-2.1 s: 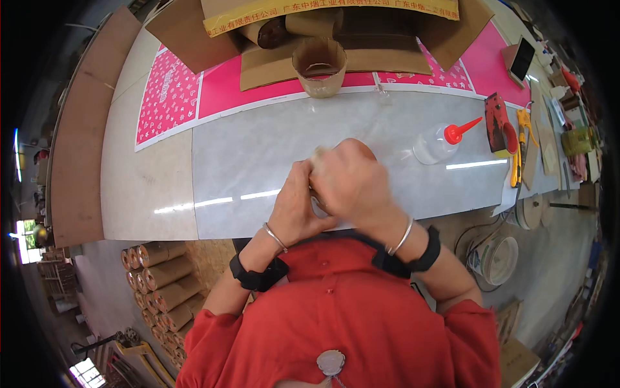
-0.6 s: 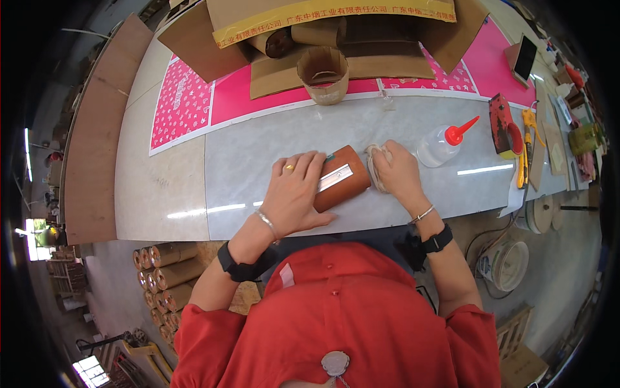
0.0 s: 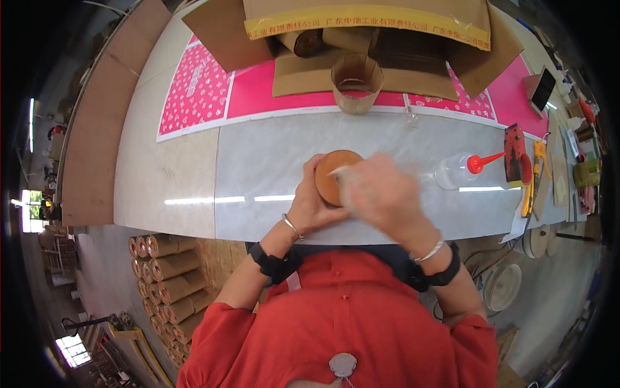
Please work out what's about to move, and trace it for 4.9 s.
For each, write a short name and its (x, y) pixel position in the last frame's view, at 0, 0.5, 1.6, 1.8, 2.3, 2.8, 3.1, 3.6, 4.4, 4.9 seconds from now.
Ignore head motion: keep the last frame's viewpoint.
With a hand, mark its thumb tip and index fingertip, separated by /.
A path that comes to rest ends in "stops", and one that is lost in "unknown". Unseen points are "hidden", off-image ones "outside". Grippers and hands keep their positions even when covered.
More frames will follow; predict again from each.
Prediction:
reddish-brown wooden cylinder with metal strips: (338, 178) hidden (350, 178) (356, 177) (357, 172) (355, 183) (353, 183) (346, 181) (383, 216) (376, 197)
beige wiping cloth: (343, 180) (321, 176) (375, 156) (324, 196) (310, 184) (353, 181) (384, 120) (410, 158) stops
brown cardboard sleeve: (356, 84) (356, 84) (356, 84) (356, 84) (356, 84) (356, 84) (356, 84) (356, 84) (342, 90) (292, 187)
left hand: (353, 210)/(324, 154) (357, 213)/(341, 165) (363, 206)/(332, 152) (361, 206)/(337, 158) (363, 210)/(357, 171) (365, 212)/(342, 160) (363, 210)/(338, 159) (362, 215)/(331, 153) (344, 112)/(342, 100) (263, 187)/(272, 178)
right hand: (350, 186)/(352, 178) (327, 179)/(326, 168) (373, 154)/(379, 154) (336, 203)/(337, 200) (317, 186)/(317, 182) (352, 188)/(360, 187) (371, 124)/(381, 124) (404, 194)/(385, 173) (408, 217)/(391, 186) (389, 206)/(393, 170)

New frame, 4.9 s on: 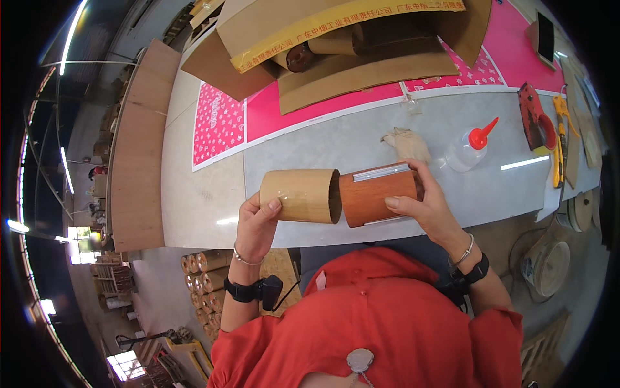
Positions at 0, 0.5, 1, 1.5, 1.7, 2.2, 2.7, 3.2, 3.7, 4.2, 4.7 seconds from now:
reddish-brown wooden cylinder with metal strips: (381, 194) (374, 203) (371, 197) (368, 202) (366, 202) (364, 200) (364, 204) (366, 203) (368, 193) (372, 194) (351, 208)
brown cardboard sleeve: (300, 196) (304, 207) (307, 214) (310, 221) (309, 223) (308, 221) (307, 217) (312, 211) (315, 206) (316, 208) (304, 205)
left hand: (275, 200)/(283, 191) (282, 215)/(289, 206) (295, 232)/(301, 215) (302, 239)/(308, 211) (304, 243)/(309, 214) (300, 243)/(310, 209) (298, 233)/(303, 204) (305, 227)/(309, 202) (309, 220)/(311, 194) (306, 223)/(307, 201) (280, 204)/(296, 191)
right hand: (390, 201)/(397, 164) (376, 218)/(395, 167) (378, 201)/(392, 161) (375, 198)/(385, 168) (373, 196)/(383, 171) (372, 193)/(384, 168) (366, 211)/(384, 173) (365, 214)/(382, 172) (363, 206)/(387, 156) (368, 212)/(391, 154) (362, 240)/(370, 168)

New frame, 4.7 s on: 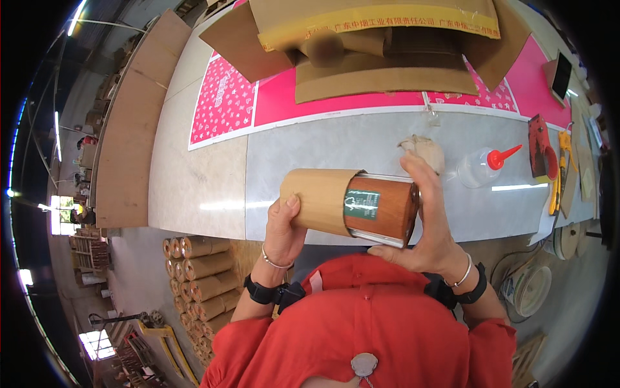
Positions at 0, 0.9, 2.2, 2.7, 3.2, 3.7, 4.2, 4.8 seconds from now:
reddish-brown wooden cylinder with metal strips: (375, 208) (368, 227) (387, 210) (390, 190) (324, 196) (325, 198) (327, 199) (333, 203)
brown cardboard sleeve: (316, 200) (309, 219) (322, 204) (340, 191) (358, 212) hidden hidden hidden
left hand: (291, 195)/(307, 183) (276, 208)/(296, 172) (296, 211)/(287, 157) (328, 197)/(315, 156) (310, 183)/(317, 163) (330, 193)/(322, 173) (335, 195)/(322, 159) (341, 200)/(326, 165)
right hand: (378, 242)/(404, 170) (369, 265)/(387, 186) (383, 248)/(407, 172) (385, 217)/(408, 147) (317, 197)/(329, 141) (329, 178)/(335, 166) (331, 181)/(331, 171) (337, 188)/(335, 170)

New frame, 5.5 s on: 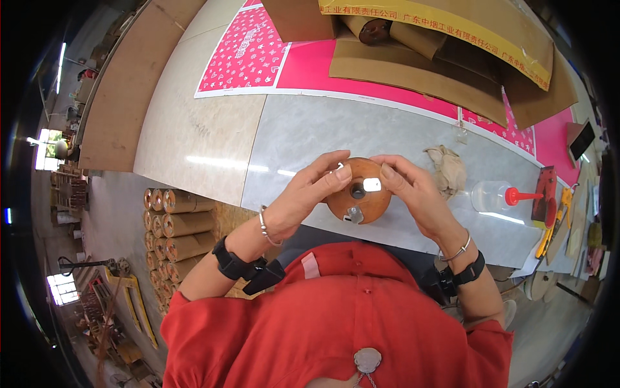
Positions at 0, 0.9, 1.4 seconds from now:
reddish-brown wooden cylinder with metal strips: (357, 191) (359, 195) (385, 199)
left hand: (349, 173)/(349, 156) (354, 196)/(352, 160) (368, 235)/(362, 170)
right hand: (379, 172)/(370, 166) (371, 187)/(370, 169) (404, 188)/(395, 166)

